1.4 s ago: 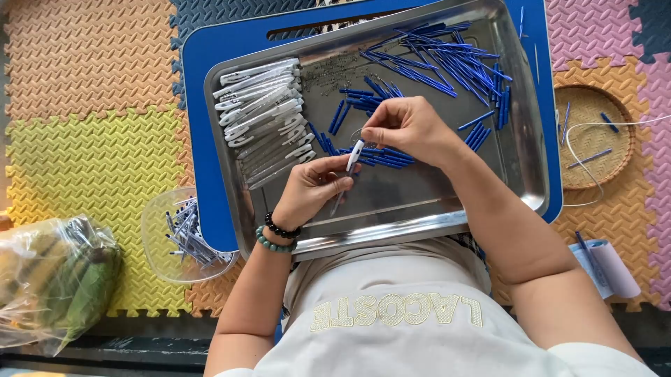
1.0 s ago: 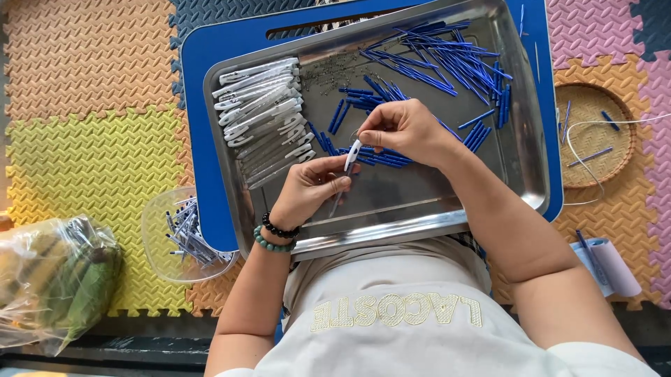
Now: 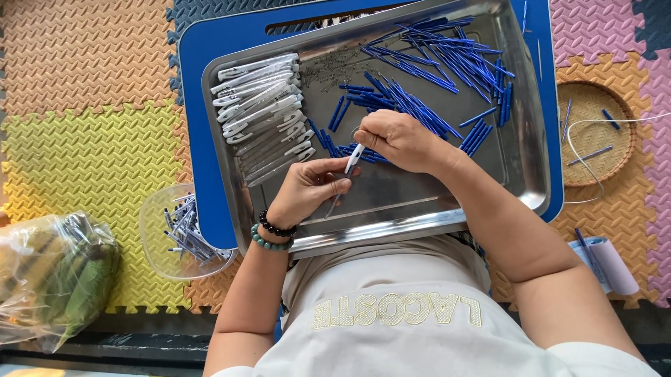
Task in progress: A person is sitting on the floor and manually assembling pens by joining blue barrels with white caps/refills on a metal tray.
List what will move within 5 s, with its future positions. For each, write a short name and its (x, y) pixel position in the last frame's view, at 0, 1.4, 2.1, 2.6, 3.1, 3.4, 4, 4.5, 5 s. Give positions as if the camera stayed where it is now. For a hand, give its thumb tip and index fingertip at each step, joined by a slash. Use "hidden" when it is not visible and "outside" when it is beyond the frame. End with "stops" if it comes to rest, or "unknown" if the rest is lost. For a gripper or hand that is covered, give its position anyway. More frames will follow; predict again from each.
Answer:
white and clear pen barrel: hidden (286, 168) (290, 174) (355, 145) (356, 158) (354, 160) (351, 160) (336, 149) (339, 150)
left hand: (350, 184)/(350, 158) (272, 174)/(274, 164) (281, 180)/(282, 177) (349, 161)/(348, 118) (355, 171)/(354, 128) (354, 171)/(354, 131) (349, 170)/(351, 130) (335, 154)/(328, 114) (339, 156)/(331, 116)
right hand: (358, 129)/(364, 147) (378, 73)/(382, 72) (372, 120)/(356, 107) (363, 116)/(366, 106) (366, 124)/(365, 114) (365, 120)/(365, 110) (362, 127)/(358, 128) (421, 83)/(421, 76) (425, 77)/(430, 78)

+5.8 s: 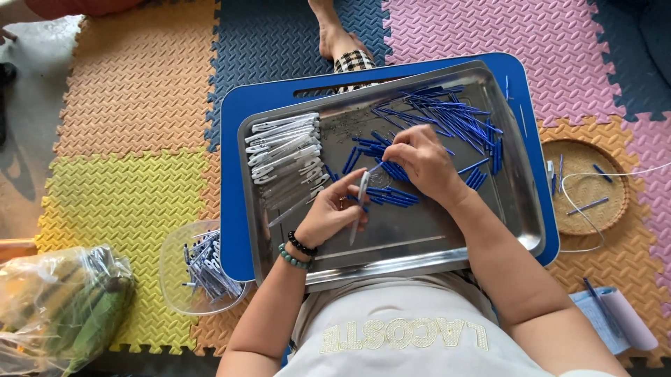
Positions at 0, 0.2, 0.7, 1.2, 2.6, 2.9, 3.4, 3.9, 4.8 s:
thin blue ink refill: (379, 165) (381, 170) (366, 190) hidden hidden hidden hidden hidden hidden
left hand: (360, 209)/(361, 168) (363, 219)/(373, 179) (359, 214)/(363, 175) (354, 208)/(349, 162) (352, 202)/(346, 165) (353, 206)/(352, 171) (355, 211)/(358, 176) (364, 218)/(368, 184) (362, 209)/(365, 184)
right hand: (389, 155)/(385, 155) (380, 160)/(378, 160) (377, 176)/(359, 167) (390, 151)/(389, 138) (371, 186)/(364, 174) (378, 175)/(371, 168) (383, 174)/(374, 171) (378, 170)/(378, 157) (371, 173)/(369, 173)

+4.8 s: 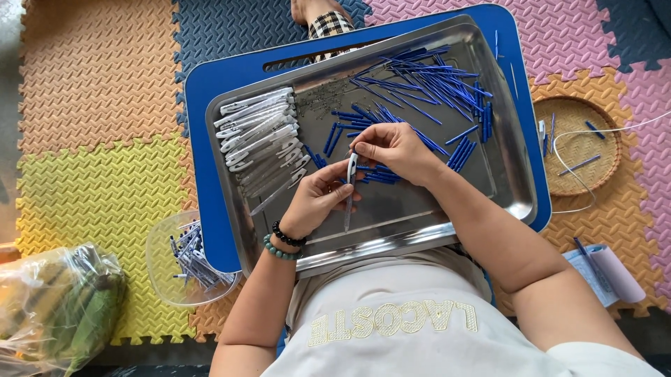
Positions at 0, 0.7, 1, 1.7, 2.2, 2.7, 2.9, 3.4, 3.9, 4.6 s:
white and clear pen barrel: (350, 187) (346, 188) (349, 178) (315, 162) (322, 174) (348, 182) (345, 181) (225, 198) (284, 160) (233, 173)
short blue pen tube: (354, 153) (352, 154) (356, 141) (305, 125) (318, 135) (350, 144) (347, 141) (304, 132) (255, 123) (197, 140)
left hand: (349, 186)/(351, 158) (347, 185)/(350, 161) (345, 186)/(351, 165) (314, 169)/(307, 137) (322, 172)/(318, 142) (349, 182)/(347, 150) (344, 181)/(341, 148) (220, 197)/(173, 160) (282, 158)/(247, 117) (215, 166)/(189, 135)
right hand: (356, 146)/(354, 147) (353, 149)/(352, 148) (360, 136)/(357, 135) (351, 185)/(335, 168) (429, 105)/(423, 97) (364, 141)/(355, 137) (366, 147)/(356, 140) (374, 121)/(371, 112) (347, 103)/(350, 109) (362, 143)/(357, 140)

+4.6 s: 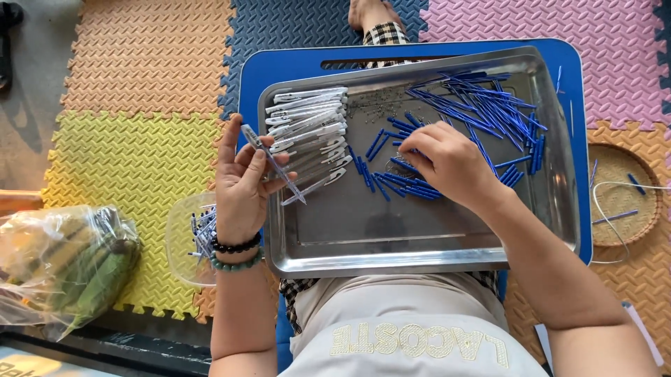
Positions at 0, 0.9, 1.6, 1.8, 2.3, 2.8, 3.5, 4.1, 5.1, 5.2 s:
white and clear pen barrel: (272, 162) (175, 230) hidden hidden hidden hidden hidden hidden hidden hidden
white and clear pen barrel: (315, 186) (315, 186) (333, 184) (398, 184) (392, 182) (390, 185) (381, 185) (387, 183) (394, 195) (394, 196)
short blue pen tube: (243, 125) (155, 208) hidden hidden hidden hidden hidden hidden hidden hidden
left hand: (257, 153)/(236, 118) (168, 221)/(156, 211) (319, 190)/(323, 180) (389, 193)/(395, 163) (381, 192)/(385, 156) (382, 194)/(387, 159) (375, 190)/(380, 156) (375, 188)/(372, 139) (383, 195)/(385, 151) (383, 196)/(385, 151)
right hand: (404, 153)/(401, 149) (405, 195)/(401, 192) (409, 191)/(404, 184) (423, 163)/(422, 155) (397, 151)/(399, 141) (397, 161)/(396, 152) (393, 146)/(388, 145) (488, 136)/(488, 132) (470, 132)/(468, 136) (469, 131)/(470, 134)

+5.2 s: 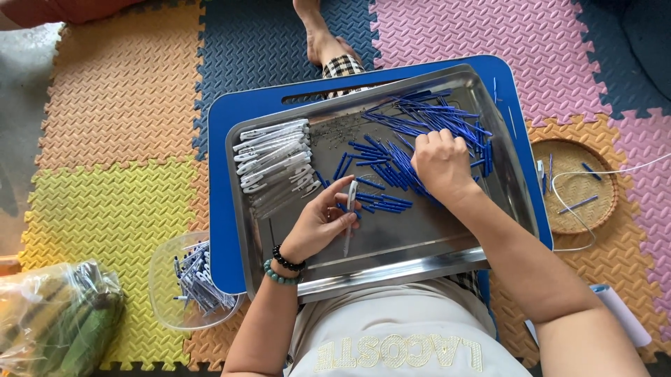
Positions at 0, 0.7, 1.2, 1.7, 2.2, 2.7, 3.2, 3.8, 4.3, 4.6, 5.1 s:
white and clear pen barrel: (350, 213) (348, 210) (353, 214) (353, 214) (341, 204) (333, 201) (349, 211) (354, 215) (352, 216) (350, 212) (351, 209)
thin blue ink refill: hidden (380, 157) (374, 154) (360, 178) hidden hidden hidden hidden hidden hidden hidden
left hand: (353, 216)/(350, 175) (350, 212)/(347, 173) (356, 219)/(355, 180) (356, 220)/(355, 179) (345, 210)/(337, 168) (330, 194)/(323, 165) (348, 207)/(345, 176) (356, 213)/(353, 183) (356, 213)/(353, 184) (353, 210)/(353, 191) (350, 211)/(354, 189)
right hand: (426, 148)/(427, 151) (384, 144)/(382, 139) (374, 144)/(372, 126) (358, 167)/(361, 160) (449, 97)/(450, 75) (357, 163)/(368, 167) (356, 183)/(353, 179) (357, 172)/(356, 147) (357, 171)/(357, 147) (353, 173)/(354, 152) (359, 164)/(362, 146)

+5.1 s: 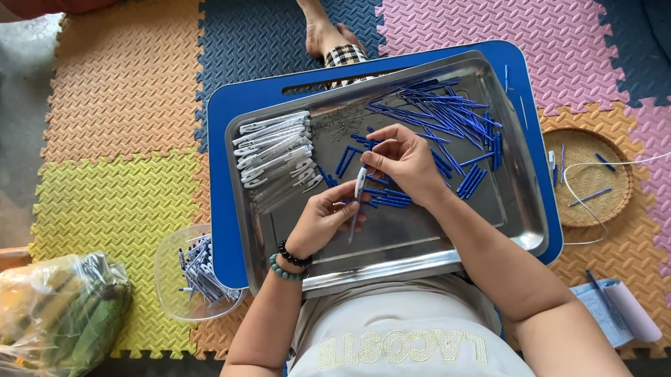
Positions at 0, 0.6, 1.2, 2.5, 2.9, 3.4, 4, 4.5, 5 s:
white and clear pen barrel: (356, 201) (353, 201) (350, 200) (330, 181) (256, 194) hidden hidden hidden hidden
white and clear pen barrel: hidden hidden hidden hidden hidden hidden (286, 153) (339, 147) (342, 158)
short blue pen tube: (368, 157) (364, 163) (364, 166) (317, 145) hidden hidden hidden hidden hidden
left hand: (356, 204)/(359, 181) (351, 202)/(356, 181) (350, 202)/(354, 184) (331, 184)/(305, 141) (265, 193)/(237, 154) (195, 246)/(182, 233) (281, 158)/(286, 153) (344, 157)/(342, 148) (354, 169)/(353, 167)
right hand: (365, 155)/(368, 137) (368, 152)/(364, 151) (365, 160)/(363, 166) (378, 129)/(380, 125) (382, 129)/(382, 125) (389, 128)/(382, 123) (386, 153)/(384, 147) (356, 149)/(356, 140) (359, 160)/(356, 157)

